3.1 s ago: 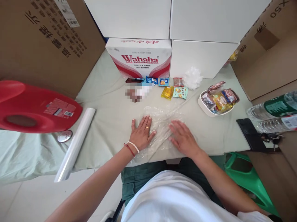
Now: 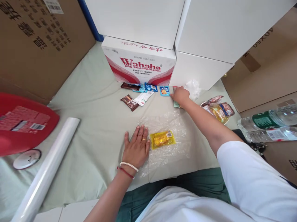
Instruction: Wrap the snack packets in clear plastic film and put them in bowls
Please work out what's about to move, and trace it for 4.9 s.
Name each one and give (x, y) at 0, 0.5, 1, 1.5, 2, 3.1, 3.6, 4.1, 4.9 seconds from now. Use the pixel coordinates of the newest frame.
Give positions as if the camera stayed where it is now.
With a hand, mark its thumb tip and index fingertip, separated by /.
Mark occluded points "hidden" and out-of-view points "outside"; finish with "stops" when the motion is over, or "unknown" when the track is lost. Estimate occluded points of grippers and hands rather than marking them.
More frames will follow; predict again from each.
mint green snack packet: (176, 104) (176, 104) (176, 104) (176, 104) (176, 104) (188, 102) (167, 141) (159, 143) (166, 146)
red-edged snack packet: (176, 89) (170, 91) (166, 91) (164, 91) (158, 108) (163, 109) stops
left hand: (148, 141)/(149, 128) (149, 141)/(148, 129) (149, 141)/(149, 129) (149, 141)/(149, 128) (149, 141)/(148, 129) (151, 142)/(150, 129) (152, 141)/(150, 129) (151, 142)/(150, 129) (141, 173)/(143, 169)
right hand: (172, 93)/(177, 90) (171, 97)/(170, 94) (158, 99)/(158, 95) (167, 97)/(167, 87) (162, 111)/(158, 104) (191, 107)/(185, 101) (173, 145)/(164, 136) (163, 148)/(155, 138) (186, 162)/(182, 162)

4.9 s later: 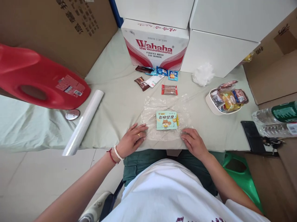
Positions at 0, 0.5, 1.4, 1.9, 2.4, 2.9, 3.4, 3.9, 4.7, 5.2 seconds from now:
clear plastic film sheet: (167, 122) (162, 112) (160, 112) (161, 112) (162, 113) (161, 116) (158, 115) (156, 117) (163, 113) (163, 117)
mint green snack packet: (167, 120) (167, 120) (164, 117) (165, 116) (166, 116) (165, 119) (162, 122) (161, 121) (164, 119) (162, 119)
left hand: (144, 139)/(147, 138) (146, 116)/(147, 120) (145, 108)/(148, 113) (147, 109)/(148, 114) (146, 119)/(145, 117) (148, 114)/(149, 115) (142, 108)/(142, 102) (140, 124)/(143, 121) (160, 125)/(166, 119) (155, 124)/(160, 121)
right hand: (185, 139)/(180, 138) (177, 116)/(176, 118) (165, 115)/(166, 114) (171, 117)/(171, 119) (170, 113)/(170, 115) (169, 115)/(169, 118) (166, 119)/(167, 122) (163, 115)/(163, 118) (161, 104)/(160, 94) (163, 123)/(155, 119)

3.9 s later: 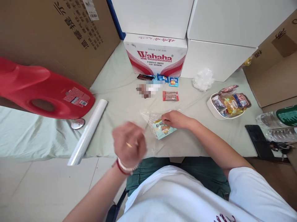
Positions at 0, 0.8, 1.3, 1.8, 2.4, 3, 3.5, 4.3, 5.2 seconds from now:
clear plastic film sheet: (158, 123) (164, 119) (164, 123) (160, 125) (163, 125) (161, 126) (172, 124) (166, 122) (170, 124)
mint green snack packet: (163, 128) (166, 125) (164, 125) (163, 126) (165, 126) (164, 126) (165, 123) (166, 122) (170, 126)
left hand: (143, 133)/(146, 130) (163, 132)/(168, 126) (157, 130)/(162, 128) (139, 121)/(139, 123) (151, 122)/(146, 123) (137, 113)/(134, 113) (160, 124)/(161, 123) (166, 132)/(167, 123) (166, 128)/(168, 123)
right hand: (165, 121)/(165, 125) (163, 110)/(161, 100) (165, 130)/(157, 126) (167, 129)/(158, 126) (167, 129)/(159, 127) (168, 132)/(158, 131) (166, 132)/(160, 133) (174, 122)/(172, 123) (177, 122)/(172, 119)

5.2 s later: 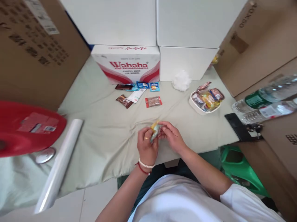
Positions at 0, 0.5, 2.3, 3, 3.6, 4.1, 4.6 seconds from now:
clear plastic film sheet: (155, 130) (193, 128) (222, 84) (220, 65) (219, 61) stops
yellow snack packet: (154, 126) (194, 125) (224, 82) (221, 63) (220, 59) stops
mint green snack packet: (156, 133) (190, 135) (217, 89) (217, 70) (216, 65) stops
white bowl of snacks: (206, 101) (206, 101) (211, 90) (212, 75) (211, 68) (213, 70) (213, 70)
clear plastic film sheet: hidden hidden hidden hidden hidden (188, 68) (181, 112)
left hand: (154, 135)/(155, 130) (166, 152)/(172, 144) (129, 158)/(132, 154) unknown
right hand: (163, 126)/(158, 124) (200, 127)/(198, 124) (215, 99)/(214, 100) (215, 79)/(213, 81) (210, 76)/(207, 76) (185, 69)/(188, 70) (192, 113)/(194, 112)

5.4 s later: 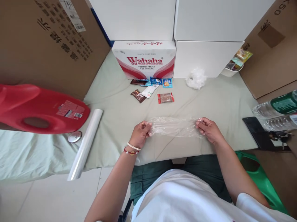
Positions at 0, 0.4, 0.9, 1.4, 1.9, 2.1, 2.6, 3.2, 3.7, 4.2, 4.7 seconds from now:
clear plastic film sheet: (174, 127) (180, 125) (180, 117) (189, 108) (178, 126) (174, 126) (165, 129) (164, 126) (170, 128) (168, 126) (167, 128)
crumpled wad of plastic film: (196, 79) (196, 79) (196, 79) (196, 79) (196, 79) (196, 79) (196, 79) (196, 79) (196, 79) (186, 82) (182, 78)
left hand: (154, 122)/(148, 127) (168, 136)/(167, 126) (187, 139)/(185, 133) (175, 117)/(174, 117) (162, 123)/(157, 125) (157, 128)/(152, 129) (146, 123)/(146, 124) (144, 121)/(143, 122) (157, 128)/(158, 121) (157, 133)/(156, 121) (152, 132)/(149, 119)
right hand: (195, 122)/(198, 123) (195, 121)/(199, 124) (199, 119)/(201, 119) (213, 110)/(208, 104) (181, 128)/(181, 118) (186, 124)/(186, 128) (173, 118)/(177, 116) (183, 119)/(184, 122) (193, 112)/(193, 117) (189, 87)/(187, 78) (189, 86)/(191, 69)

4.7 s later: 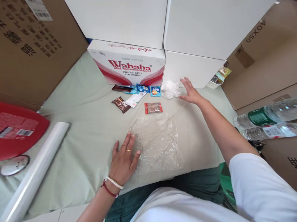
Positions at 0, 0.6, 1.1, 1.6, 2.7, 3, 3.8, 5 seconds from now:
dark blue snack packet: (143, 88) (143, 88) (143, 88) (142, 90) (148, 91) (145, 100) stops
long dark brown snack packet: (121, 89) (121, 89) (121, 89) (121, 89) (121, 89) (121, 89) (121, 89) (113, 101)
left hand: (138, 150)/(135, 134) (139, 152)/(135, 135) (138, 157)/(135, 138) stops
right hand: (179, 96)/(181, 80) (170, 154)/(164, 141) (165, 102)/(162, 104) (147, 95)/(144, 86) (153, 96)/(151, 93) (142, 93)/(141, 90) (142, 92)/(139, 91) (120, 106)/(119, 103)

